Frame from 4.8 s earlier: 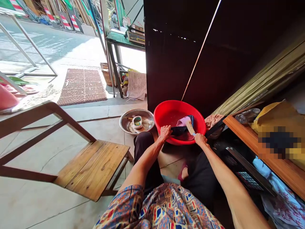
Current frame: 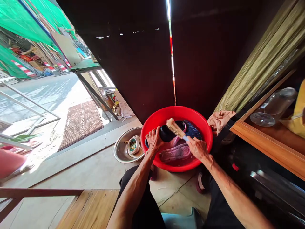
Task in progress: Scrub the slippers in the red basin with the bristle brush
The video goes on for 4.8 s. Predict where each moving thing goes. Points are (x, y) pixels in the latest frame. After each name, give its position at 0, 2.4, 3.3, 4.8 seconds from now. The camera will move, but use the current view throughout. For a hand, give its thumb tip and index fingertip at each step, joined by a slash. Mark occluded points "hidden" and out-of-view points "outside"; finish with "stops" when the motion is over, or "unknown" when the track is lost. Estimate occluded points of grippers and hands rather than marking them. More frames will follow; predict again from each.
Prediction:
dark navy slipper: (169, 132) (170, 131) (169, 131) (170, 139)
bristle brush with blue handle: (179, 132) (177, 134) (180, 128) (186, 120)
left hand: (165, 141)/(160, 128) (164, 128)/(169, 129) (166, 136)/(167, 129) (168, 134)/(170, 130)
right hand: (189, 140)/(188, 137) (187, 143)/(184, 141) (188, 135)/(186, 134) (194, 129)/(193, 129)

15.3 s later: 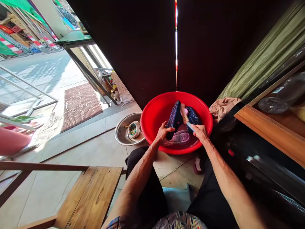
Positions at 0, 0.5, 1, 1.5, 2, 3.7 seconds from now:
dark navy slipper: (174, 120) (176, 127) (177, 124) (177, 128) (179, 133) (178, 136)
bristle brush with blue handle: (187, 120) (189, 112) (193, 116) (188, 120) (189, 123) (191, 124)
left hand: (173, 128)/(170, 121) (172, 133)/(173, 128) (173, 139)/(168, 122) (172, 140)/(174, 125) (175, 137)/(175, 128) (184, 139)/(178, 133)
right hand: (190, 122)/(192, 131) (194, 121)/(194, 124) (196, 126)/(197, 129) (195, 127)/(195, 129) (197, 130)/(198, 132) (197, 130)/(196, 131)

